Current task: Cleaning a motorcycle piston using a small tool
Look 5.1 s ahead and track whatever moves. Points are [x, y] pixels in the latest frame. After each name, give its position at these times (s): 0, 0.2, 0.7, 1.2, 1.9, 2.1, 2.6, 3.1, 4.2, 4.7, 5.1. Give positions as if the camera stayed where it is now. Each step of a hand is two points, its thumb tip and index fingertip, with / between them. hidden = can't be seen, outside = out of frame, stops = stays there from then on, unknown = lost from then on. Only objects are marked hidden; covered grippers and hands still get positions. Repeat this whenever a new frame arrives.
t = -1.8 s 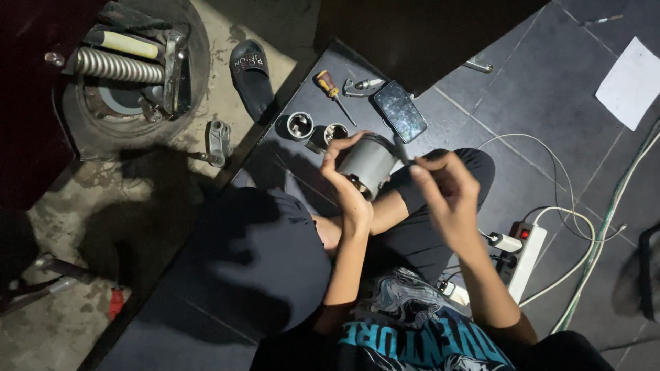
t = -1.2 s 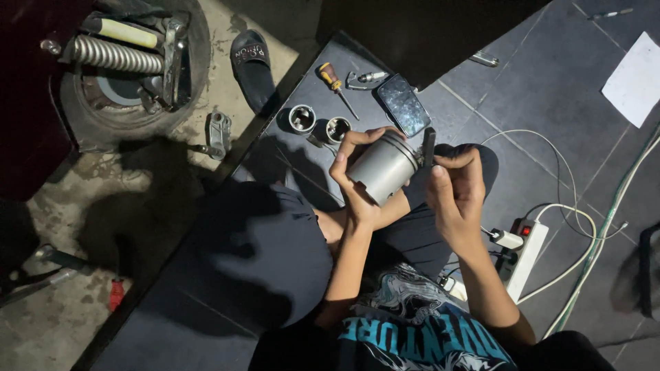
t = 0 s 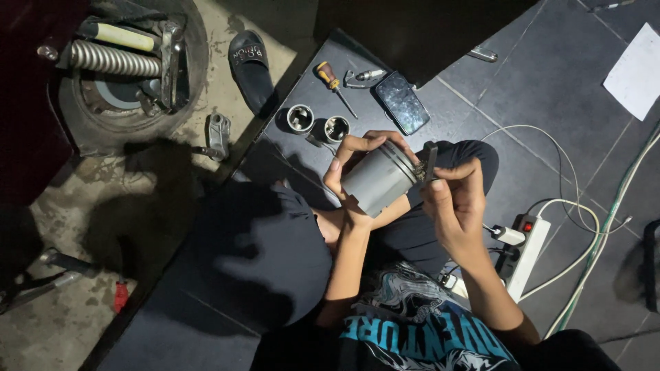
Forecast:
grey metal piston: [379, 177] [382, 175] [380, 167] [369, 158] [371, 159] [370, 159] [366, 158] stops
small flat dark cleaning tool: [429, 164] [430, 165] [401, 175] [382, 179] [389, 166] [384, 169] [379, 170] [386, 160] [387, 165] [401, 142] [389, 155]
left hand: [340, 163]/[388, 145] [334, 164]/[387, 146] [347, 152]/[392, 135] [328, 146]/[365, 131] [330, 146]/[368, 131] [328, 145]/[365, 131] [325, 144]/[361, 130] [323, 147]/[362, 132] [329, 143]/[363, 132] [335, 144]/[363, 133] [328, 146]/[358, 132]
right hand: [440, 182]/[441, 176] [442, 181]/[444, 173] [411, 190]/[419, 189] [390, 196]/[397, 193] [398, 182]/[405, 182] [399, 187]/[405, 186] [391, 185]/[401, 189] [390, 171]/[400, 174] [391, 183]/[404, 186] [409, 160]/[417, 164] [396, 175]/[407, 178]

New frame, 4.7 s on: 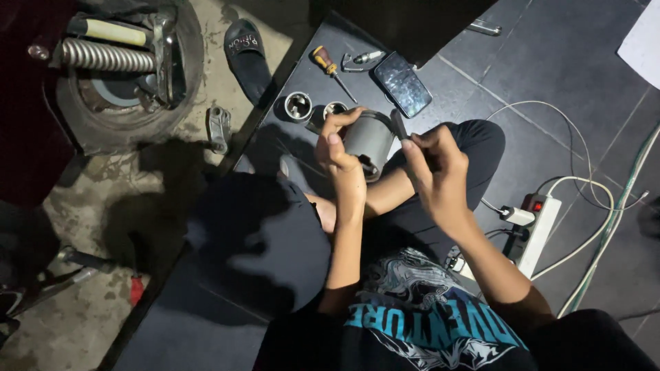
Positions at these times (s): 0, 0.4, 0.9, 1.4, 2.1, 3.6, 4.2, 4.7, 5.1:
grey metal piston: [367, 144] [362, 145] [368, 144] [360, 143] [361, 141] [367, 116] [390, 121] [365, 124] [357, 141]
small flat dark cleaning tool: [399, 126] [387, 139] [391, 139] [378, 149] [373, 162] hidden hidden [399, 136] [410, 126]
left hand: [330, 131]/[359, 118] [323, 134]/[354, 117] [327, 132]/[364, 117] [320, 131]/[356, 116] [318, 132]/[357, 116] [362, 125]/[326, 95] [358, 114]/[367, 82] [335, 120]/[347, 94] [313, 138]/[338, 128]
right hand: [408, 144]/[417, 148] [396, 159]/[407, 162] [401, 154]/[415, 160] [389, 170]/[399, 173] [385, 180]/[391, 178] [374, 150]/[379, 122] [400, 144]/[400, 139] [394, 149]/[397, 145] [429, 155]/[431, 112]

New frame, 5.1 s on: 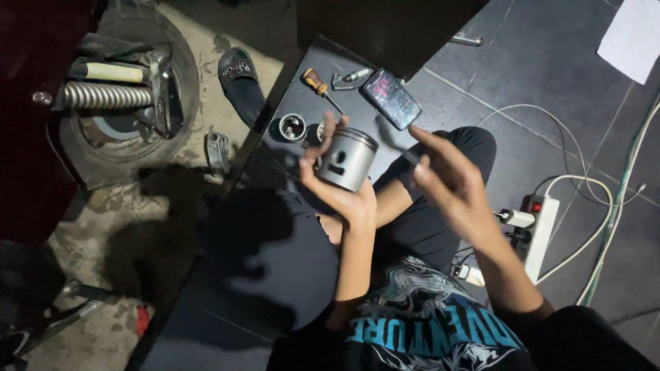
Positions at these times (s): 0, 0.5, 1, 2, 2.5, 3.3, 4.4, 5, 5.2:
grey metal piston: [348, 159] [353, 166] [349, 166] [347, 163] [334, 159] [339, 158] [343, 163] [343, 165] [343, 159]
small flat dark cleaning tool: [396, 142] [358, 195] [366, 157] [377, 147] [355, 173] [358, 161] [361, 150] [360, 152] [369, 142]
left hand: [305, 159]/[328, 148] [315, 154]/[341, 155] [314, 153]/[336, 154] [307, 151]/[338, 152] [296, 152]/[326, 147] [300, 149]/[330, 145] [310, 146]/[340, 147] stops
right hand: [416, 169]/[414, 127] [389, 216]/[375, 208] [395, 188]/[378, 171] [404, 166]/[389, 155] [384, 195]/[368, 185] [383, 183]/[369, 168] [384, 172]/[369, 155] [383, 179]/[372, 161] [391, 163]/[379, 147]

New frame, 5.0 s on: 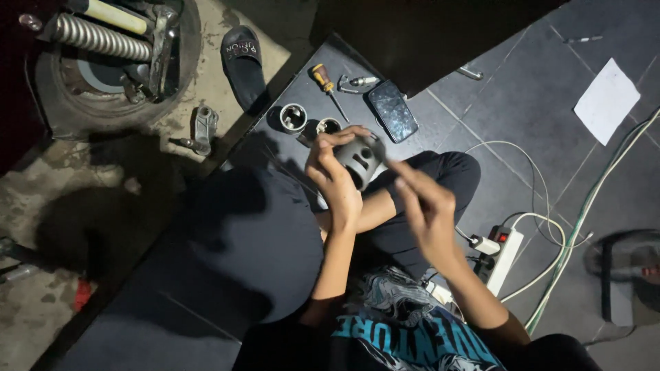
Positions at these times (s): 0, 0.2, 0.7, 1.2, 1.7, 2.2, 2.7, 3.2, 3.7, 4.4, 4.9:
grey metal piston: [358, 161] [359, 155] [359, 154] [359, 156] [356, 155] [352, 152] [354, 152] [347, 150] [346, 151] [363, 138] [364, 137]
small flat dark cleaning tool: [378, 150] [387, 143] [357, 180] [381, 152] [376, 159] [359, 171] [382, 141] [357, 175] [368, 159] [372, 151] [396, 129]
left hand: [327, 137]/[358, 143] [326, 134]/[356, 139] [322, 137]/[348, 141] [321, 141]/[349, 143] [317, 140]/[345, 142] [312, 138]/[339, 138] [314, 138]/[342, 138] [304, 134]/[328, 132] [306, 140]/[332, 137] [348, 131]/[351, 122] [354, 138]/[346, 121]
right hand: [396, 181]/[389, 162] [405, 167]/[397, 150] [377, 207]/[371, 189] [398, 184]/[391, 164] [396, 194]/[386, 172] [379, 204]/[372, 183] [396, 171]/[390, 150] [382, 204]/[368, 179] [387, 193]/[378, 168] [384, 183]/[382, 162] [407, 159]/[402, 136]

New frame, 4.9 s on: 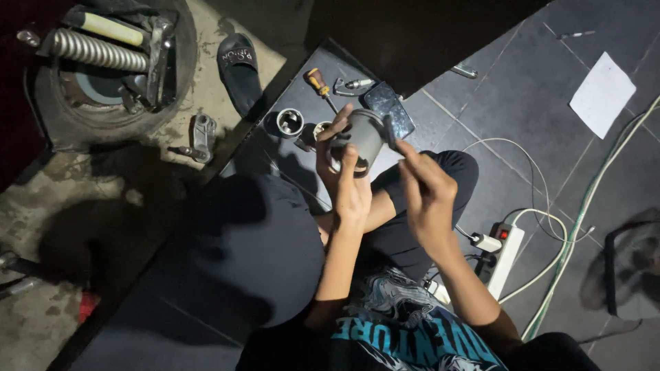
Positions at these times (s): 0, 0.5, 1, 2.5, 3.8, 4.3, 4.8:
grey metal piston: [359, 140] [364, 138] [368, 145] [338, 142] [342, 148] stops
small flat dark cleaning tool: [390, 132] [379, 160] [402, 136] [360, 152] [351, 164] [375, 134] [357, 160]
left hand: [349, 141]/[341, 125] [352, 136]/[349, 127] [338, 120]/[329, 113] [298, 134]/[287, 141] [311, 125]/[304, 125] [306, 132]/[301, 133] [306, 127]/[300, 127]
right hand: [402, 161]/[396, 139] [390, 189]/[389, 169] [412, 165]/[408, 146] [370, 186]/[370, 164] [366, 193]/[361, 175] [387, 166]/[385, 145] [374, 192]/[367, 172]

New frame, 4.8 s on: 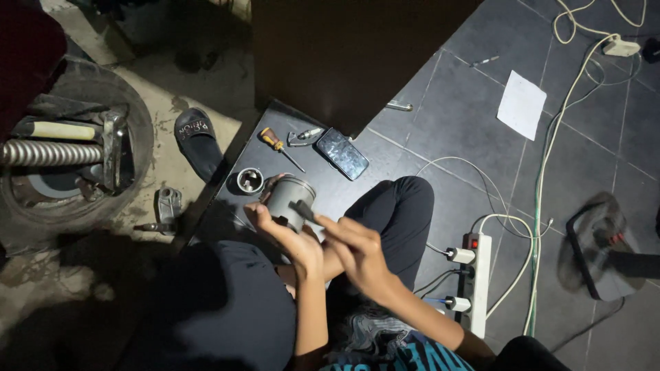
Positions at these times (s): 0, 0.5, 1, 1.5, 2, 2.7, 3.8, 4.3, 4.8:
small flat dark cleaning tool: [304, 210] [310, 199] [313, 196] [304, 206] [315, 189] [315, 184] [308, 195] [304, 211] [309, 195]
left hand: [253, 191]/[252, 189] [257, 189]/[255, 189] [262, 180]/[260, 188] [262, 192]/[259, 194] [269, 186]/[256, 189] [261, 199]/[254, 199] [259, 197]/[249, 209] [259, 199]/[257, 196] [262, 192]/[255, 196]
right hand: [326, 236]/[316, 219] [332, 227]/[322, 207] [338, 223]/[324, 206] [331, 234]/[316, 214] [338, 217]/[325, 196] [337, 212]/[327, 189] [330, 223]/[319, 205] [331, 231]/[317, 217] [333, 221]/[319, 202]

